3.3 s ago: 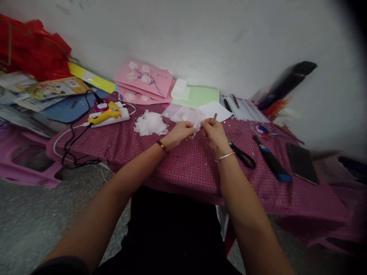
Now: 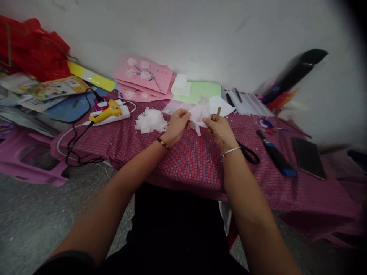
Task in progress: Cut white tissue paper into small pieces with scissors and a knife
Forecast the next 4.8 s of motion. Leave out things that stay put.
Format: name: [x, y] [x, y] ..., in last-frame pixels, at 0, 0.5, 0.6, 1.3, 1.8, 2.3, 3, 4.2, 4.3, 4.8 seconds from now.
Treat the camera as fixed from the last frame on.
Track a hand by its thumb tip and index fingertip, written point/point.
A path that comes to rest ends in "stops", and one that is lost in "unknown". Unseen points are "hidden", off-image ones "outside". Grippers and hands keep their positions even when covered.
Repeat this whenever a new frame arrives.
white tissue paper sheet: [198, 115] [198, 114] [198, 114] [193, 139] [194, 142] stops
pointed wooden stick: [216, 121] [206, 125] [203, 126] [210, 127] [210, 128] [209, 128] [208, 130] stops
left hand: [190, 114]/[189, 115] [193, 116]/[192, 111] [193, 115]/[192, 111] [198, 128]/[196, 125] [198, 132]/[198, 130] [194, 134]/[197, 132] [196, 141]/[193, 140] [198, 132]/[194, 131] [198, 133]/[195, 130] [198, 137]/[197, 135]
right hand: [202, 119]/[208, 121] [198, 132]/[194, 123] [198, 134]/[193, 125] [199, 134]/[202, 137] [198, 136]/[201, 137] [198, 137]/[200, 137] [198, 138]/[201, 137] [194, 140]/[201, 137] [195, 141]/[200, 137] [193, 142]/[197, 137]

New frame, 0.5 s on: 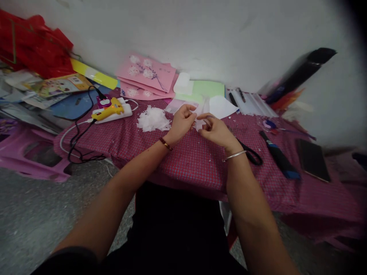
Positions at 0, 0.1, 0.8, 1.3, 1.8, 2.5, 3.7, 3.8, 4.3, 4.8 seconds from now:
white tissue paper sheet: [201, 113] [201, 114] [195, 138] [196, 142] [197, 141] [197, 143] [195, 140] stops
left hand: [196, 115]/[195, 110] [195, 115]/[195, 110] [200, 127]/[199, 124] [200, 131]/[200, 129] [196, 134]/[199, 131] [198, 140]/[195, 140] [200, 132]/[196, 130] [200, 133]/[197, 129] [200, 136]/[200, 134] [198, 138]/[199, 135]
right hand: [200, 132]/[196, 122] [200, 133]/[195, 125] [201, 133]/[205, 136] [201, 136]/[203, 137] [200, 137]/[202, 136] [200, 138]/[203, 137] [196, 140]/[203, 136] [197, 141]/[203, 137] [195, 142]/[199, 137] [197, 140]/[199, 136]

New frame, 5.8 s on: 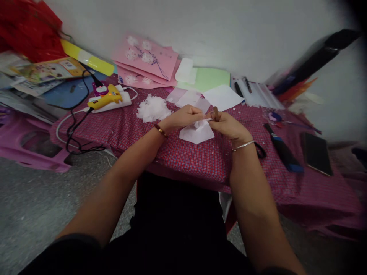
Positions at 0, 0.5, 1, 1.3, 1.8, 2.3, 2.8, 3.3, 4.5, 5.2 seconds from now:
white tissue paper sheet: [197, 132] [203, 128] [198, 129] [201, 128] [199, 129] [201, 130] [200, 131] [201, 128] [204, 126] [205, 123]
pointed wooden stick: [217, 118] [221, 115] [221, 115] [222, 115] [217, 115] [220, 115] [217, 115] [221, 114] [223, 108] [224, 108]
left hand: [208, 117]/[196, 123] [207, 116]/[199, 121] [203, 119]/[201, 119] [202, 119]/[202, 118] [203, 118]/[200, 120] [203, 121]/[200, 123] [204, 117]/[198, 120] [207, 115]/[202, 116] [205, 109]/[200, 110] [209, 114]/[202, 115]
right hand: [202, 126]/[207, 126] [203, 117]/[210, 120] [204, 121]/[209, 120] [203, 119]/[209, 120] [199, 124]/[206, 124] [204, 120]/[208, 120] [202, 121]/[207, 123] [203, 116]/[210, 121] [204, 120]/[207, 115] [204, 117]/[208, 115]

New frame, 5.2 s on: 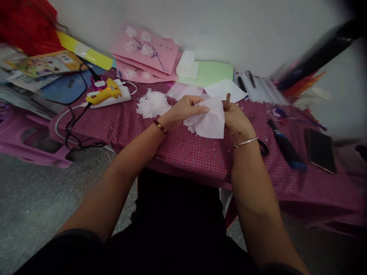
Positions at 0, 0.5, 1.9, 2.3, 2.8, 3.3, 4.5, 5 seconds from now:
white tissue paper sheet: [207, 119] [207, 119] [205, 114] [202, 112] [208, 114] [212, 116] [222, 127] [219, 128]
white tissue paper sheet: hidden hidden hidden [194, 107] [190, 93] [183, 90] hidden [149, 146]
pointed wooden stick: [227, 103] [226, 105] hidden [216, 114] [229, 108] [239, 107] [250, 112] [250, 121]
left hand: [211, 109]/[204, 111] [208, 103]/[204, 105] [201, 92]/[202, 98] [198, 90]/[198, 95] [187, 79]/[183, 88] [171, 78]/[169, 86] unknown
right hand: [206, 112]/[210, 110] [208, 114]/[214, 107] [201, 116]/[205, 113] [202, 121]/[204, 118] [211, 111]/[215, 110] [221, 110]/[223, 107] [234, 112]/[232, 114] [231, 110]/[235, 110]

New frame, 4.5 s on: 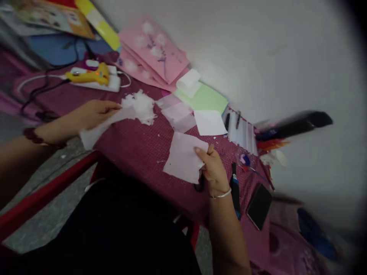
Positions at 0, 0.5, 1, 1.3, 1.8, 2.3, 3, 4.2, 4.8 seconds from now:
white tissue paper sheet: [185, 157] [182, 158] [157, 137] [164, 145] [163, 148] [163, 148] [159, 146] [163, 158] [166, 163]
white tissue paper sheet: hidden [98, 156] [90, 139] [106, 136] [162, 146] [163, 147] [161, 149] [165, 161] [166, 165]
pointed wooden stick: [208, 157] [204, 164] [182, 148] [185, 165] [206, 165] [208, 160] [211, 154] stops
right hand: [195, 151]/[196, 150] [192, 149]/[199, 149] [171, 131]/[180, 136] [177, 149]/[180, 150] [201, 163]/[198, 159] [207, 147]/[203, 142] [176, 146]/[178, 144] [181, 148]/[185, 145] [182, 147]/[182, 151]

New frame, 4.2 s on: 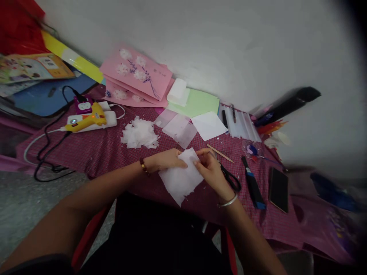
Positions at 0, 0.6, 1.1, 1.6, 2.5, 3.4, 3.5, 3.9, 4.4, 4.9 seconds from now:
white tissue paper sheet: [183, 177] [186, 181] [186, 176] [185, 174] [174, 177] [173, 193] [173, 194] [173, 193] [173, 196] [171, 200]
white tissue paper sheet: [183, 177] [184, 180] [185, 175] [184, 174] [174, 177] [173, 193] [173, 194] [173, 193] [173, 196] [171, 200]
black scissors: [228, 175] [228, 175] [228, 175] [228, 175] [223, 226] [203, 213] [202, 213] [197, 211] [190, 206] [183, 207]
left hand: [187, 169]/[187, 168] [187, 172]/[189, 170] [174, 168]/[171, 169] [174, 164]/[176, 159] [169, 187]/[168, 185] [169, 208]/[170, 212] [169, 208]/[170, 212] [168, 206]/[169, 211] [169, 212]/[169, 216] [166, 214]/[167, 215]
right hand: [195, 161]/[197, 156] [194, 158]/[195, 162] [199, 160]/[198, 158] [223, 186]/[225, 176] [239, 249]/[216, 224] [212, 239]/[201, 219] [211, 238]/[201, 219] [211, 237]/[202, 220] [212, 230]/[198, 217] [204, 231]/[194, 216]

